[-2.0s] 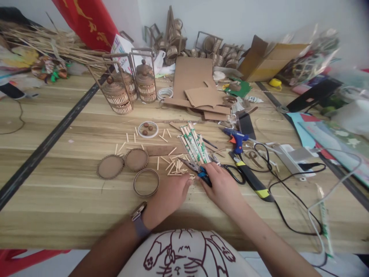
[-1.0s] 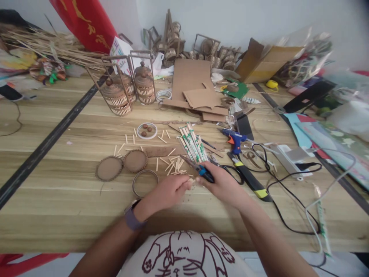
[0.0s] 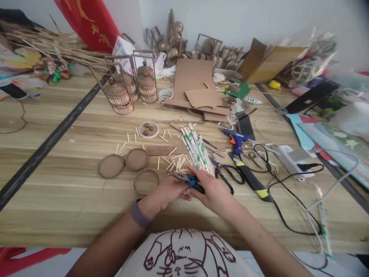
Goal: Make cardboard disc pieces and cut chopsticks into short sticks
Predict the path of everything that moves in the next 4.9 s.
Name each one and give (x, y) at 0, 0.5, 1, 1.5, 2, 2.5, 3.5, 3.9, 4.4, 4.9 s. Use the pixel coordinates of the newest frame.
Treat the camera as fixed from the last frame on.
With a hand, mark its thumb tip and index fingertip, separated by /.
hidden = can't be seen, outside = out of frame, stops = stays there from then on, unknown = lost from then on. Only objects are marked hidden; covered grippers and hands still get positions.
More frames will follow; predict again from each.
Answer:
blue-handled pliers: (190, 181) (188, 179) (189, 178) (221, 189) (208, 186) (206, 185) (204, 186) (222, 173) (201, 174) (194, 172)
short wooden chopstick length: hidden hidden hidden (195, 166) (194, 171) (194, 171) (198, 176) (196, 170) (193, 178) (191, 179)
left hand: (194, 183)/(199, 181) (193, 180)/(197, 175) (190, 181)/(197, 176) (194, 173)/(193, 184) (200, 181)/(200, 191) (201, 182)/(199, 193) (200, 182)/(195, 193) (193, 175)/(192, 186) (191, 182)/(193, 182) (184, 182)/(187, 187)
right hand: (190, 188)/(185, 166) (187, 188)/(183, 167) (187, 187)/(186, 168) (217, 196)/(215, 200) (206, 192)/(199, 192) (202, 194)/(198, 193) (200, 194)/(198, 193) (213, 179)/(211, 176) (203, 179)/(201, 175) (197, 176)/(197, 175)

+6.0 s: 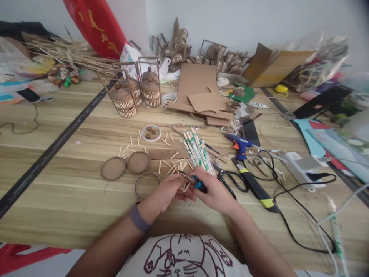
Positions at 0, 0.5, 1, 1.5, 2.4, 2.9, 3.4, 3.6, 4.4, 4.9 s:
blue-handled pliers: (197, 182) (200, 181) (201, 177) (201, 176) (214, 167) (216, 166) (212, 166) (209, 164) (209, 166) (226, 160)
short wooden chopstick length: (187, 185) (188, 185) (188, 186) (188, 185) (182, 174) (175, 168) hidden hidden hidden hidden
green-printed clear chopstick wrapper: hidden hidden hidden hidden hidden hidden hidden hidden (206, 167) (214, 155)
left hand: (192, 176)/(191, 185) (193, 174)/(192, 187) (196, 179)/(193, 188) (196, 178)/(193, 187) (188, 168)/(187, 175) (179, 164)/(181, 168) (177, 166)/(181, 159) (182, 171)/(188, 169) (188, 177)/(192, 178) (192, 178)/(196, 181)
right hand: (195, 188)/(188, 186) (193, 184)/(193, 186) (192, 183)/(193, 180) (192, 181)/(192, 178) (204, 169)/(203, 169) (208, 168)/(207, 168) (210, 168)/(213, 169) (208, 168)/(211, 169) (208, 169)/(210, 170) (214, 161)/(215, 167)

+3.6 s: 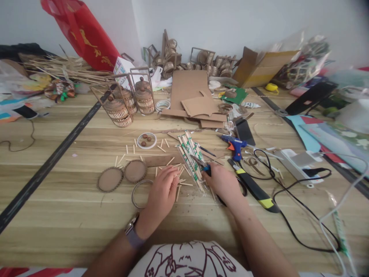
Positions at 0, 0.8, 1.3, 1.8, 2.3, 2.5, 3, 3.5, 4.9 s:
blue-handled pliers: (206, 168) (206, 169) (220, 163) (219, 165) (235, 156) (234, 158) (201, 177) (192, 196) (344, 198)
green-printed clear chopstick wrapper: hidden (203, 171) (208, 159) (199, 164) (209, 175) (209, 176) (193, 182) hidden hidden
bare wooden chopstick: hidden hidden hidden hidden hidden hidden (201, 161) (188, 202) (174, 183)
bare wooden chopstick: hidden hidden hidden hidden hidden hidden hidden (189, 208) (175, 188)
left hand: (177, 177)/(183, 174) (184, 183)/(188, 183) (187, 183)/(192, 187) (190, 186)/(191, 199) (195, 194)/(195, 207) (196, 196)/(194, 208) (191, 186)/(188, 200) (179, 174)/(182, 183) (163, 166)/(167, 171)
right hand: (204, 171)/(208, 172) (205, 172)/(206, 173) (208, 165)/(210, 171) (209, 161)/(206, 164) (225, 153)/(221, 160) (222, 154)/(219, 162) (191, 174)/(194, 185) (185, 201)/(191, 209) (333, 187)/(343, 205)

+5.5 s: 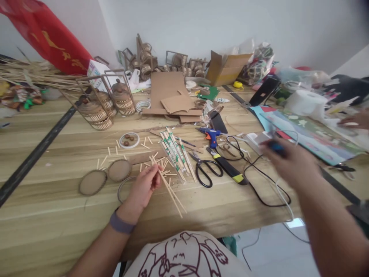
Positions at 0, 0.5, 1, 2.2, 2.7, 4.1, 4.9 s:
blue-handled pliers: (231, 172) (171, 180) (185, 163) (176, 173) (181, 170) (181, 183) (184, 183)
bare wooden chopstick: (170, 189) (167, 191) (179, 165) (161, 160) (161, 156) (181, 161) (183, 161)
bare wooden chopstick: (168, 189) (168, 197) (178, 197) stops
left hand: (160, 163)/(163, 171) (163, 165)/(164, 174) (160, 165)/(161, 172) (172, 170)/(172, 175) (167, 168)/(169, 173) (175, 186)/(173, 196) (177, 185)/(172, 200)

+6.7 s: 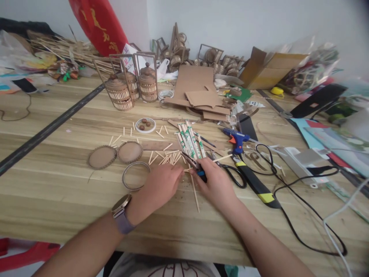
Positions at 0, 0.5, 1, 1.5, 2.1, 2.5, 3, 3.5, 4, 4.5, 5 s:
blue-handled pliers: (199, 171) (198, 173) (205, 171) (196, 177) (197, 178) (189, 178) (197, 175) (197, 172) (191, 177) (200, 167) (203, 171)
bare wooden chopstick: (210, 163) (210, 168) (209, 165) (203, 166) (190, 161) (185, 154) (184, 149) (174, 143) (188, 146) (177, 143) (182, 143)
left hand: (182, 173)/(180, 179) (182, 174)/(179, 181) (187, 173)/(183, 184) (189, 173)/(189, 184) (189, 174)/(190, 182) (186, 176)/(188, 177) (186, 163)/(186, 171) (182, 157)/(182, 167) (189, 164)/(187, 174) (182, 157)/(182, 166) (186, 160)/(182, 169)
right hand: (192, 169)/(193, 168) (192, 172)/(195, 174) (193, 170)/(197, 174) (189, 183)/(184, 163) (188, 179)/(186, 155) (181, 184)/(182, 159) (181, 180)/(189, 158) (197, 162)/(188, 178) (192, 167)/(181, 185) (197, 181)/(192, 174) (201, 181)/(196, 177)

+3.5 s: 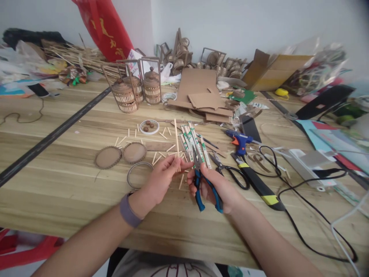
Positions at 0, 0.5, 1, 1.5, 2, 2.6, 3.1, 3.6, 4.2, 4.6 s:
blue-handled pliers: (199, 172) (193, 176) (202, 167) (205, 171) (204, 174) (201, 177) (200, 178) (198, 177) stops
bare wooden chopstick: (177, 144) (190, 147) (180, 143) (185, 144) (198, 151) (202, 157) (201, 157) (199, 156) stops
left hand: (184, 158)/(184, 167) (191, 164)/(189, 174) (185, 157)/(184, 167) (188, 160)/(184, 169) (194, 170)/(191, 179) (196, 174)/(196, 184) (196, 175)/(192, 187) (192, 173)/(184, 187) (190, 169)/(184, 180) (190, 167)/(187, 180)
right hand: (199, 162)/(190, 178) (194, 167)/(183, 185) (199, 181)/(194, 174) (203, 181)/(198, 178) (205, 186)/(198, 182) (202, 190)/(195, 185) (202, 190)/(194, 188) (199, 188)/(194, 187) (196, 185)/(191, 183) (196, 189)/(188, 180)

